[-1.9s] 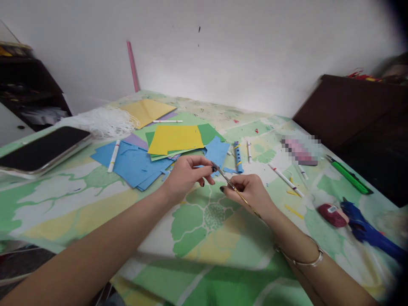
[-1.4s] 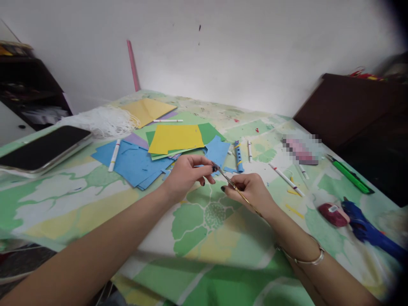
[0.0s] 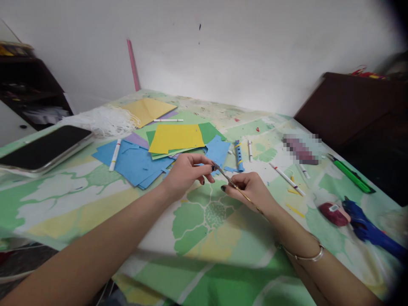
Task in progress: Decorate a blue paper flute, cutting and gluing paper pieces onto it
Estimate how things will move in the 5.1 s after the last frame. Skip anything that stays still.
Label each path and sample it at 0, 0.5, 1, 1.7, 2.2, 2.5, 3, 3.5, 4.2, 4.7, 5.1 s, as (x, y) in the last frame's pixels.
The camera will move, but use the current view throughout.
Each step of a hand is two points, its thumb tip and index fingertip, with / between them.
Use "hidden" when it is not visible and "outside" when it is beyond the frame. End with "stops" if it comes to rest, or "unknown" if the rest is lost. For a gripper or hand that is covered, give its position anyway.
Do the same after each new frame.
gold-handled scissors: (232, 184) (234, 185) (235, 184) (233, 183) (238, 177) (240, 177) (238, 177) (238, 201) stops
tiny blue paper piece: (215, 167) (215, 169) (216, 169) (221, 183) (224, 181) (224, 179) (223, 179) (208, 177) stops
left hand: (214, 169)/(217, 169) (212, 171)/(217, 170) (214, 172)/(217, 173) (219, 187)/(220, 187) (223, 185)/(223, 184) (228, 180)/(226, 182) (224, 181)/(223, 182) (206, 178)/(206, 180) (207, 181)/(208, 182) stops
right hand: (226, 189)/(239, 195) (227, 190)/(242, 195) (227, 187)/(240, 194) (221, 189)/(223, 186) (225, 181)/(227, 181) (225, 181)/(229, 180) (222, 182)/(228, 182) (227, 216)/(243, 217) (225, 218)/(241, 216) stops

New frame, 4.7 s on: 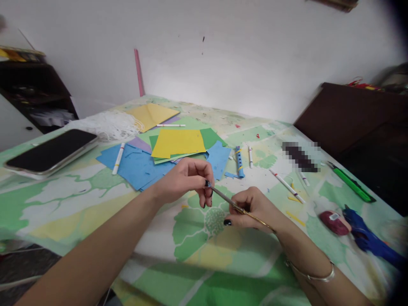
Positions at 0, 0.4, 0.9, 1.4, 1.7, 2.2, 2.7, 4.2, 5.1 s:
gold-handled scissors: (238, 208) (237, 207) (238, 200) (233, 199) (233, 199) (231, 198) (231, 198) (246, 188) (247, 188)
tiny blue paper piece: (209, 184) (210, 183) (210, 171) (214, 169) (214, 169) (213, 169) (213, 169) (230, 185) (230, 185)
left hand: (208, 187)/(210, 187) (209, 186)/(211, 188) (212, 172)/(213, 175) (215, 167)/(216, 170) (215, 166)/(215, 170) (216, 167)/(214, 170) (216, 167)/(214, 170) (230, 186)/(230, 189) (229, 185)/(230, 188)
right hand: (225, 225)/(241, 221) (224, 226)/(242, 221) (224, 213)/(240, 214) (219, 204)/(235, 213) (216, 205)/(233, 213) (215, 205)/(231, 212) (214, 206)/(230, 213) (230, 188)/(232, 190) (231, 189)/(232, 190)

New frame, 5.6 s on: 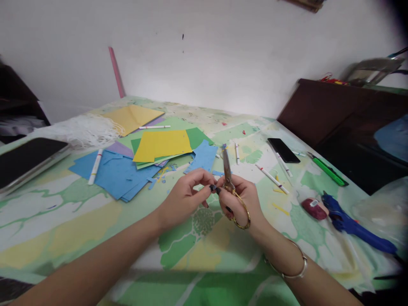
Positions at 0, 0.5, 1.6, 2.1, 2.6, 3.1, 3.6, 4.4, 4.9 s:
gold-handled scissors: (229, 185) (228, 187) (216, 194) (216, 193) (216, 194) (217, 194) (223, 198) (226, 205) (226, 206)
tiny blue paper piece: (215, 185) (211, 177) (203, 171) (203, 172) (203, 173) (203, 172) (197, 172) (196, 181) (195, 185)
left hand: (215, 186)/(215, 190) (211, 179)/(211, 180) (205, 170)/(203, 174) (206, 170)/(204, 175) (206, 172)/(203, 176) (204, 172)/(202, 176) (196, 173)/(196, 176) (197, 183)/(198, 183) (197, 184)/(196, 185)
right hand: (217, 192)/(218, 190) (216, 189)/(220, 194) (208, 197)/(218, 209) (208, 197)/(215, 208) (209, 195)/(215, 209) (209, 196)/(221, 209) (211, 203)/(224, 213) (211, 211)/(232, 216) (211, 214)/(231, 218)

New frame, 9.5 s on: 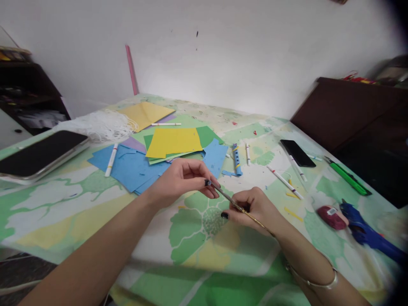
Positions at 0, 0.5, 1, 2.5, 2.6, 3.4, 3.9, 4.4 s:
gold-handled scissors: (238, 207) (238, 203) (238, 201) (239, 212) (239, 212) (238, 216) stops
tiny blue paper piece: (210, 182) (212, 178) (212, 177) (207, 193) (207, 193) (208, 199) stops
left hand: (212, 183)/(210, 185) (213, 178)/(217, 181) (214, 176)/(217, 179) (204, 194)/(205, 195) (204, 195)/(205, 197) (205, 199)/(207, 204) (202, 202)/(203, 204) (202, 203)/(205, 207)
right hand: (223, 215)/(246, 219) (222, 209)/(242, 215) (223, 208)/(242, 214) (228, 232)/(242, 227) (227, 232)/(241, 227) (225, 235)/(245, 226) stops

